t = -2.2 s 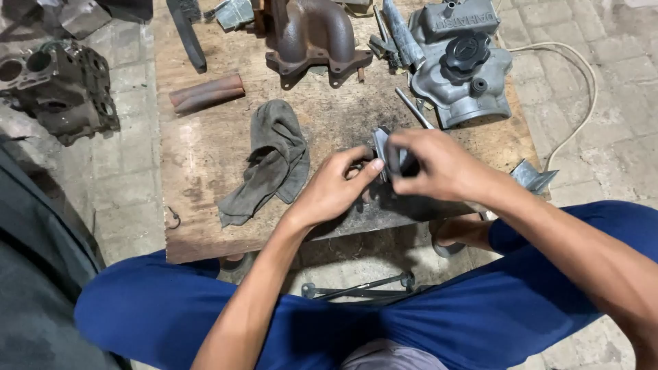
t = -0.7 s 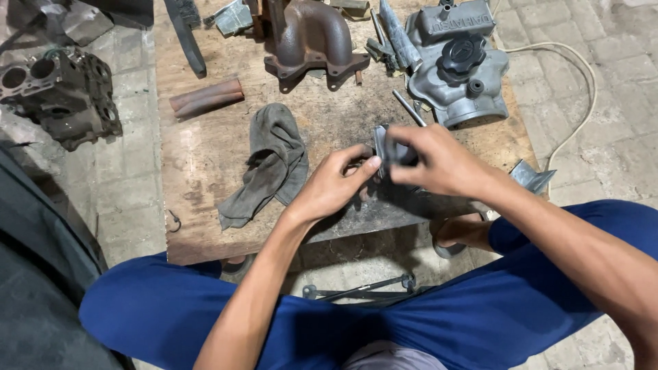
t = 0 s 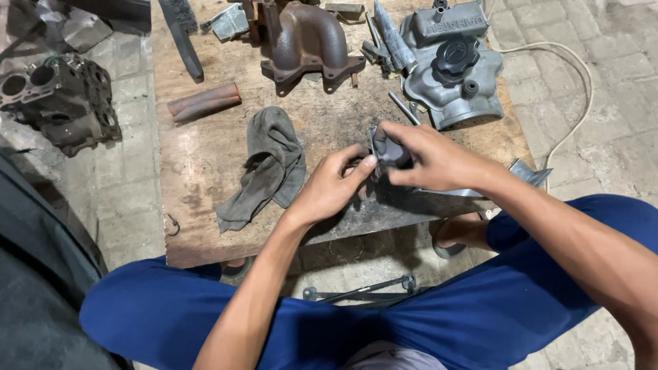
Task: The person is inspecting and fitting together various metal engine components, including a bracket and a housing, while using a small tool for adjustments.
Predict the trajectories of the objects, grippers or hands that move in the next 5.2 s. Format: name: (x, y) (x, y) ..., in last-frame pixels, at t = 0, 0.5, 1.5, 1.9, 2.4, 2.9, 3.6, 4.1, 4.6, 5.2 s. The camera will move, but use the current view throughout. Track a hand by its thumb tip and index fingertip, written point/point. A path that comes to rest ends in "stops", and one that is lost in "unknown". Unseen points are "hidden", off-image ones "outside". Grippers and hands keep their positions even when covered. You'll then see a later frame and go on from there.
metal engine mount bracket: (405, 175) (407, 173) (408, 173) (408, 172) (412, 173) (413, 173) (418, 169) stops
small dark piece of sandpaper: (385, 146) (376, 136) (373, 134) (373, 132) (377, 132) (378, 133) (460, 53) (444, 105) (433, 122) (429, 114)
left hand: (372, 156)/(377, 163) (365, 152)/(369, 161) (366, 150)/(370, 159) (367, 149)/(371, 160) (371, 152)/(375, 160) (373, 151)/(376, 161) (373, 154)/(362, 138) (375, 152)/(360, 135) (378, 155)/(379, 145) (364, 144)/(377, 149)
right hand: (399, 171)/(380, 138) (382, 157)/(364, 122) (391, 171)/(366, 110) (389, 169)/(364, 113) (386, 151)/(364, 113) (386, 153)/(364, 114) (447, 56)/(454, 27) (451, 124)/(448, 104) (443, 135)/(439, 126) (438, 129)/(429, 115)

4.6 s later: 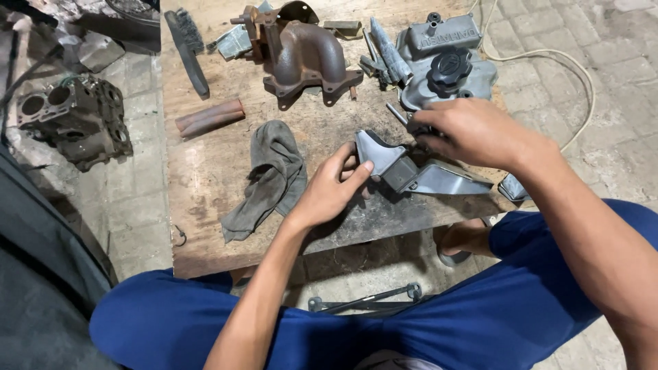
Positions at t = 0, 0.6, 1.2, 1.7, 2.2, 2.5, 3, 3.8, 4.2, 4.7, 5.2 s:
metal engine mount bracket: (404, 174) (405, 172) (399, 183) (396, 185) (396, 187) (398, 183) (398, 184) (402, 170) (391, 166) (380, 146) (365, 135)
small dark piece of sandpaper: (419, 128) (415, 121) (390, 136) (388, 143) (381, 137) (415, 110) hidden hidden hidden hidden hidden
left hand: (367, 162)/(368, 153) (354, 152)/(367, 156) (354, 166)/(359, 161) (353, 166)/(359, 167) (350, 165)/(355, 169) (351, 169)/(352, 148) (348, 171)/(343, 129) (404, 199)/(400, 140) (395, 175)/(400, 150) (369, 153)/(371, 145) (350, 159)/(350, 107)
right hand: (430, 141)/(425, 132) (425, 135)/(415, 122) (397, 150)/(385, 135) (397, 158)/(379, 133) (389, 151)/(377, 138) (414, 124)/(412, 120) (447, 239)/(471, 215) (467, 193)/(441, 140) (450, 190)/(442, 153) (398, 133)/(440, 119) (381, 136)/(405, 48)

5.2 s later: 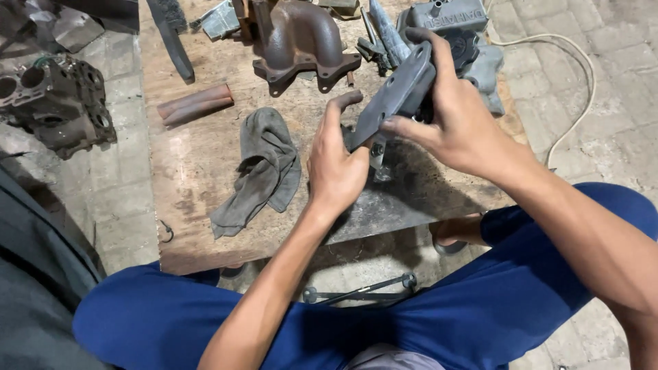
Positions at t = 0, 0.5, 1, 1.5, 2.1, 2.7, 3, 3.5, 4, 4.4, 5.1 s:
metal engine mount bracket: (370, 125) (369, 123) (358, 122) (355, 121) (341, 119) (325, 114) (325, 114) (328, 114) stops
small dark piece of sandpaper: hidden hidden hidden hidden (417, 121) (387, 168) (384, 164) (370, 168) (366, 175) (360, 189) (378, 164)
left hand: (353, 150)/(354, 95) (362, 155)/(360, 104) (355, 128)/(341, 134) (357, 135)/(358, 118) (363, 143)/(346, 114) (356, 126)/(327, 115) stops
right hand: (387, 126)/(416, 31) (411, 95)/(408, 28) (379, 85)/(371, 23) (365, 78)/(369, 27) (397, 148)/(398, 122) (385, 189)/(377, 160) (379, 175)/(376, 158) (370, 179)/(366, 172) (370, 192)/(362, 182) (363, 201)/(354, 192) (376, 183)/(371, 173)

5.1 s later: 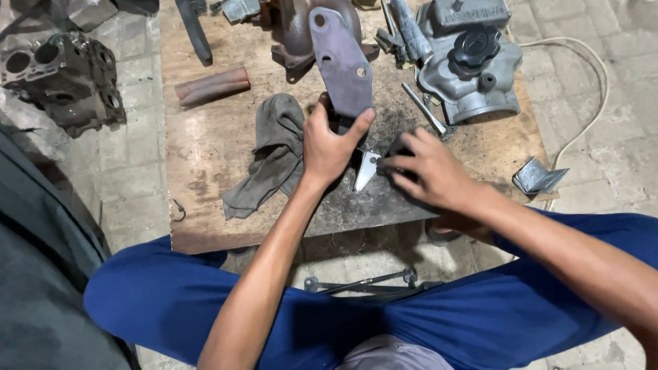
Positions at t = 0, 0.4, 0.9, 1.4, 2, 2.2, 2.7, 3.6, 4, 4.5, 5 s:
small dark piece of sandpaper: (393, 157) (393, 154) (381, 166) (371, 180) (388, 148) (387, 156) (380, 170) (364, 194) (364, 194) (375, 172) (364, 196)
right hand: (390, 176)/(385, 166) (391, 172)/(386, 163) (384, 182)/(378, 176) (376, 197)/(369, 190) (390, 169)/(387, 161) (392, 164)/(392, 148) (387, 178)/(385, 168) (370, 195)/(377, 193) (369, 190)/(375, 189) (377, 182)/(384, 177) (368, 205)/(378, 200)

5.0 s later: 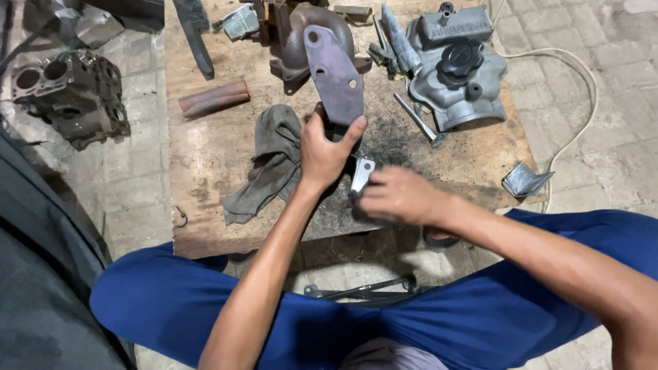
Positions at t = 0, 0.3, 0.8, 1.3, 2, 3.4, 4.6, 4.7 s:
small dark piece of sandpaper: (357, 200) (360, 203) (355, 205) (361, 194) (366, 189) (363, 189) (354, 201) (358, 196)
right hand: (361, 209)/(371, 204) (363, 208)/(375, 205) (358, 211)/(364, 206) (364, 201)/(372, 193) (370, 196)/(377, 194) (372, 195)/(372, 189) (359, 206)/(364, 200) (363, 201)/(368, 195)

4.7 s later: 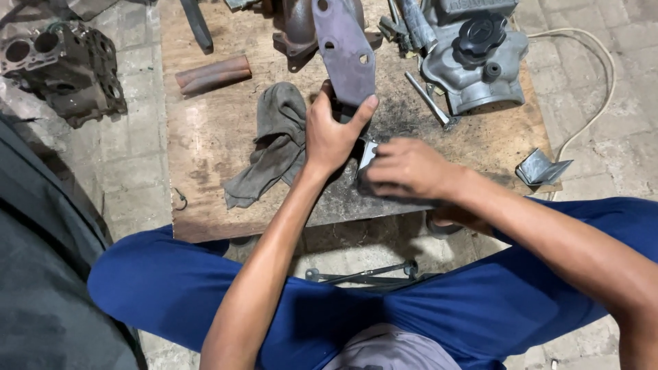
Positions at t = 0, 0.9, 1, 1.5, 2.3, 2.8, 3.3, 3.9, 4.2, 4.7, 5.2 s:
small dark piece of sandpaper: (365, 182) (359, 185) (367, 163) (377, 153) (367, 182) (375, 178) (374, 183) (386, 164) (387, 169) (375, 180) (372, 185)
right hand: (370, 187)/(375, 180) (364, 192)/(370, 184) (371, 174)/(377, 166) (383, 159)/(387, 153) (373, 190)/(378, 183) (375, 184)/(384, 176) (375, 191)/(379, 182) (381, 176)/(384, 161) (382, 180)/(384, 165) (375, 190)/(381, 184) (376, 191)/(376, 185)

